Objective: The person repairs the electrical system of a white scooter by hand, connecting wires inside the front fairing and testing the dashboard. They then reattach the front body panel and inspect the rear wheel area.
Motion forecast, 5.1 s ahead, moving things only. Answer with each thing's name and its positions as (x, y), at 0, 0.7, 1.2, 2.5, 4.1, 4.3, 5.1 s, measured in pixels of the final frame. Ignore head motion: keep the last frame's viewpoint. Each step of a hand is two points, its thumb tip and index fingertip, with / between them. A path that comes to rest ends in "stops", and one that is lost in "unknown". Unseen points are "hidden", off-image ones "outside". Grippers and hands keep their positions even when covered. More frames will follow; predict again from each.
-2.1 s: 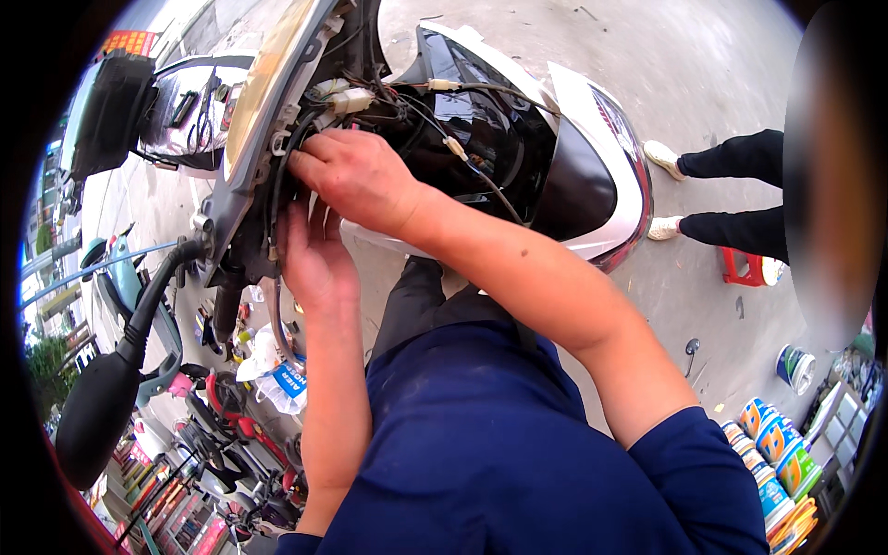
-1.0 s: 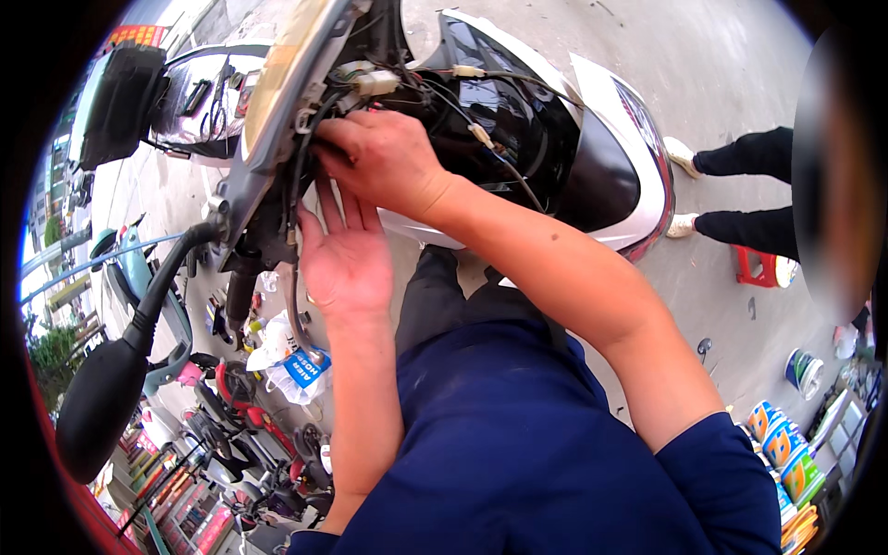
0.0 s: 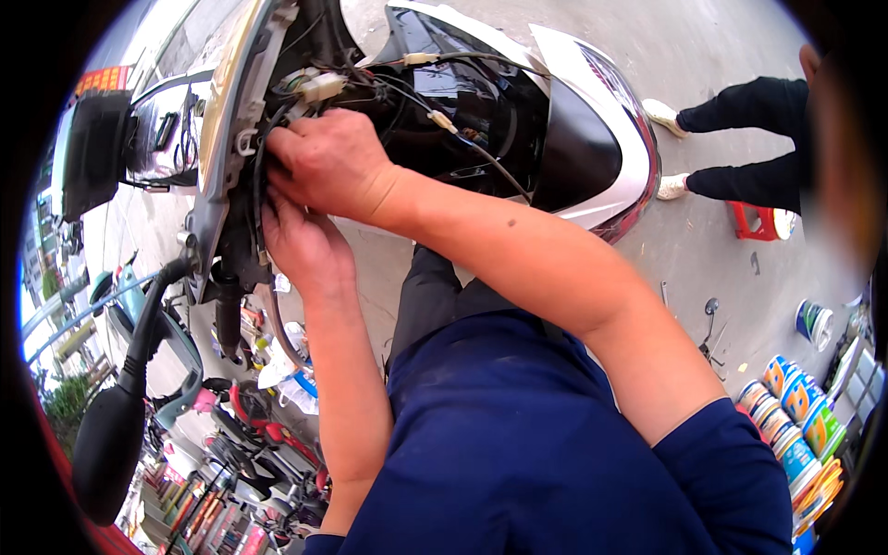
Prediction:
left hand: (267, 185)/(273, 156) (257, 169)/(276, 132) (266, 134)/(293, 107) (618, 253)/(616, 235) (650, 452)/(647, 448) (691, 484)/(689, 481) (705, 551)/(703, 551)
right hand: (276, 168)/(290, 156) (287, 165)/(292, 154) (306, 163)/(290, 135) (570, 437)/(567, 434) (743, 530)/(742, 530) (746, 537)/(747, 533) (739, 530)/(743, 525)

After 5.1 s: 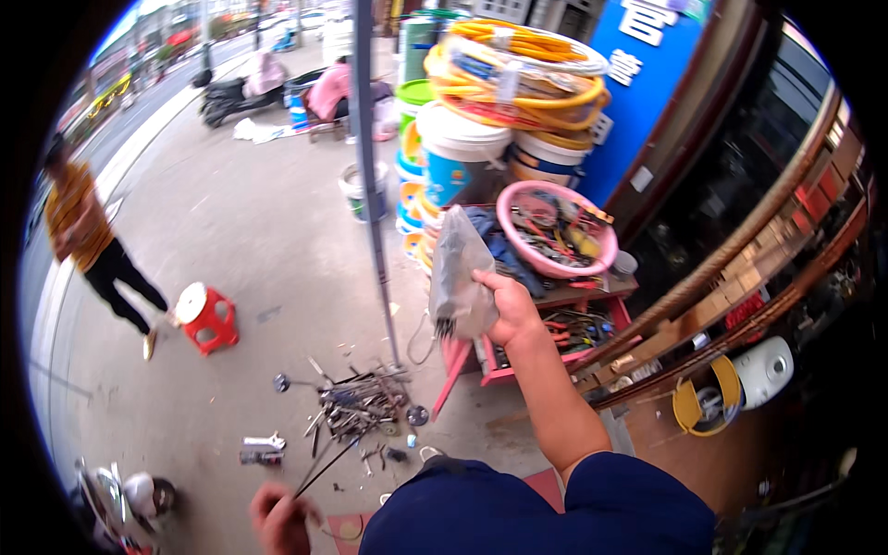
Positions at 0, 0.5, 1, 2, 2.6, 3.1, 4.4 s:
clear plastic bag of zip ties: (459, 277) (548, 239) hidden hidden hidden hidden hidden
black zip tie: (322, 466) (274, 492) (177, 542) hidden hidden hidden hidden
left hand: (292, 491)/(297, 495) (270, 546)/(278, 549) outside unknown
right hand: (480, 270)/(468, 266) (554, 253)/(550, 256) outside unknown

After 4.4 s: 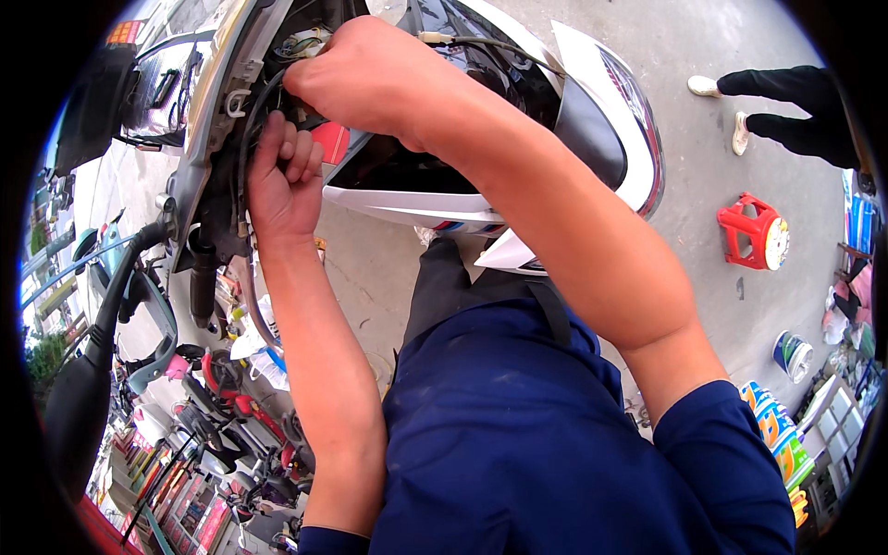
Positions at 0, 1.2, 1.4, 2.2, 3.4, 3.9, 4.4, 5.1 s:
black zip tie: (279, 100) (275, 131) hidden hidden (282, 150) (294, 144) stops
left hand: (267, 116)/(276, 147) (277, 135)/(289, 117) (273, 134)/(289, 123) (280, 127)/(297, 131) (294, 159)/(304, 152) (289, 157)/(298, 149) stops
right hand: (310, 87)/(337, 103) (294, 111)/(305, 133) (294, 107)/(301, 132) (289, 111)/(294, 138) (297, 143)/(304, 132) (299, 128)/(303, 133) stops

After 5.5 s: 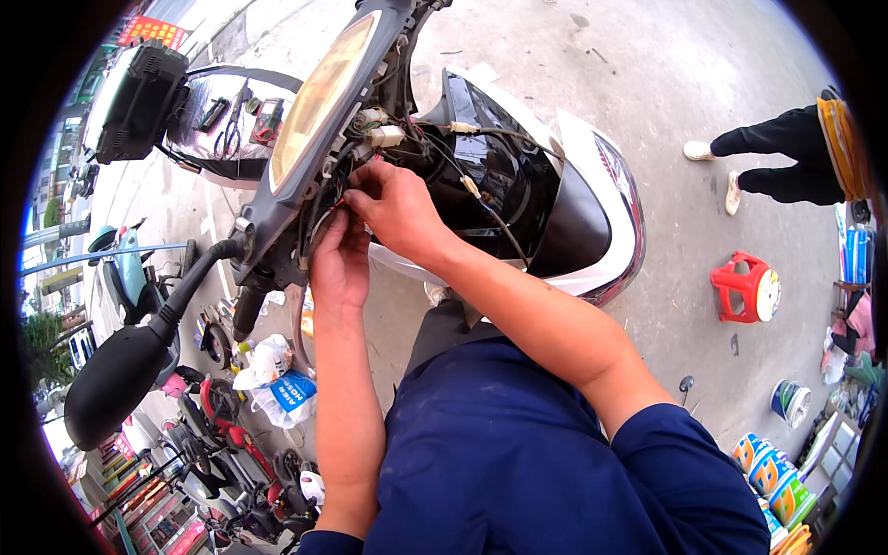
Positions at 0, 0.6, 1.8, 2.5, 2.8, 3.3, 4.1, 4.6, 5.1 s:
black zip tie: (341, 203) (344, 210) hidden hidden (337, 204) (368, 217) hidden hidden hidden
left hand: (337, 209)/(344, 198) (334, 206)/(342, 195) (316, 203)/(328, 184) (308, 181)/(321, 169) (303, 181)/(318, 173) (308, 183)/(315, 176) (325, 214)/(334, 197) (356, 187)/(354, 174) (344, 387)/(367, 352)
right hand: (354, 192)/(359, 187) (350, 208)/(349, 222) (329, 197)/(336, 186) (344, 193)/(347, 198) (348, 204)/(347, 217) (371, 213)/(373, 222) (345, 183)/(340, 204) (366, 162)/(373, 170) (470, 165)/(477, 180)

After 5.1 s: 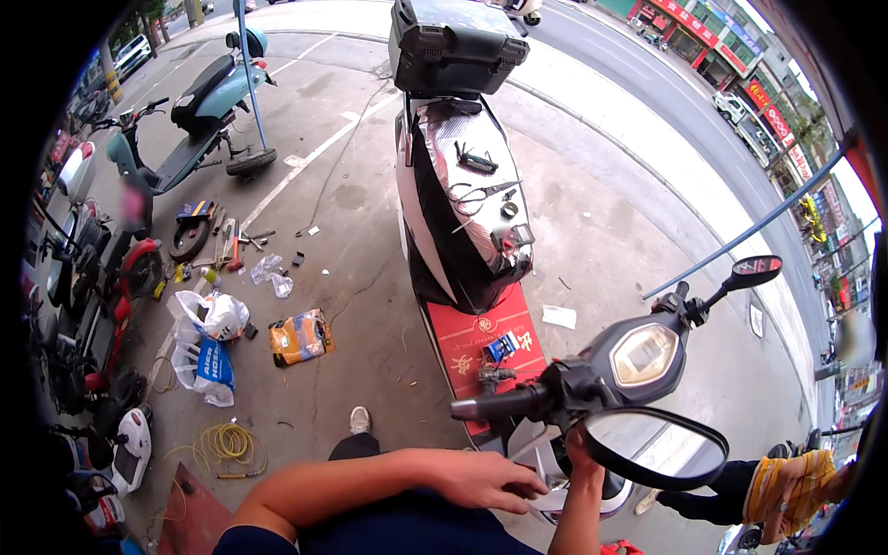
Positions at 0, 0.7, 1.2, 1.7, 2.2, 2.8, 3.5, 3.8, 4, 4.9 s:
black-handled scissors: (476, 197) (476, 197) (476, 197) (496, 175) (445, 366) (551, 430) (542, 417) (447, 487) (385, 510) hidden
white scooter: (506, 333) (506, 333) (506, 333) (506, 333) (506, 333) (532, 346) (535, 336) (533, 344) (528, 345) (524, 361)
left hand: (521, 495)/(539, 481) (390, 256)/(391, 262) (480, 179)/(482, 165) (482, 184)/(485, 175) (470, 345)/(469, 349) (492, 366)/(483, 363) (485, 366)/(474, 363) (484, 371)/(473, 371) (489, 377)/(482, 379) (475, 256)/(470, 260)
right hand: (597, 410)/(597, 421) (579, 454)/(575, 453) (373, 487)/(370, 485) (364, 448)/(360, 449) (419, 362)/(444, 358) (508, 437)/(519, 438) (498, 431)/(515, 430) (428, 492)/(445, 496) (379, 506)/(372, 517) (473, 413)/(474, 406)

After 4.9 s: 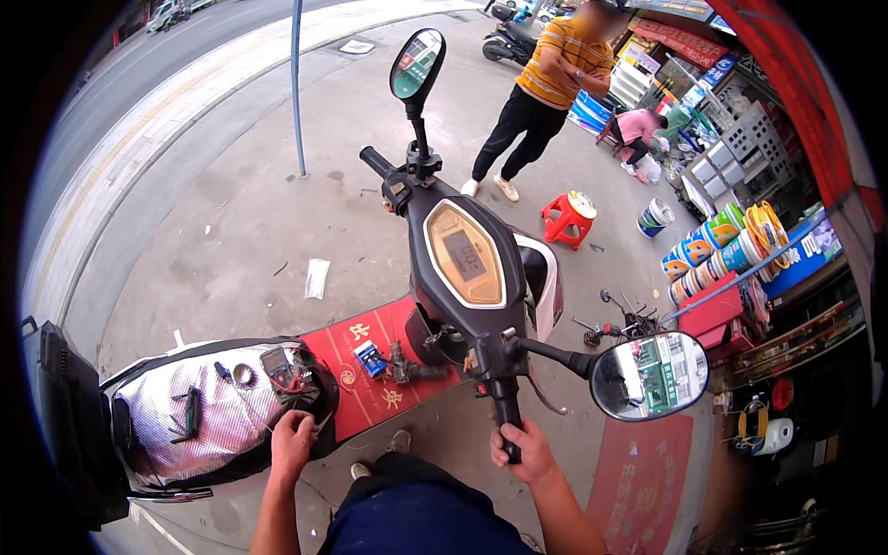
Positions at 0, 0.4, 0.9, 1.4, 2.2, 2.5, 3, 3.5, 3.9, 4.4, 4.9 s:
left hand: (311, 419)/(314, 423) (325, 427)/(326, 428) (227, 336)/(224, 336) (231, 341)/(228, 342) (229, 340)/(227, 341) (230, 340)/(228, 341) (230, 339)/(228, 340) (230, 339)/(228, 340) (231, 340)/(229, 341) (232, 340)/(229, 340) (302, 328)/(303, 325)
right hand: (511, 426)/(495, 420) (492, 433)/(501, 427) (495, 429)/(516, 424) (495, 427)/(515, 433) (492, 427)/(513, 430) (492, 429)/(514, 431) (492, 426)/(513, 429) (491, 427)/(513, 430) (492, 426)/(512, 429) (497, 427)/(514, 419) (499, 421)/(520, 415)

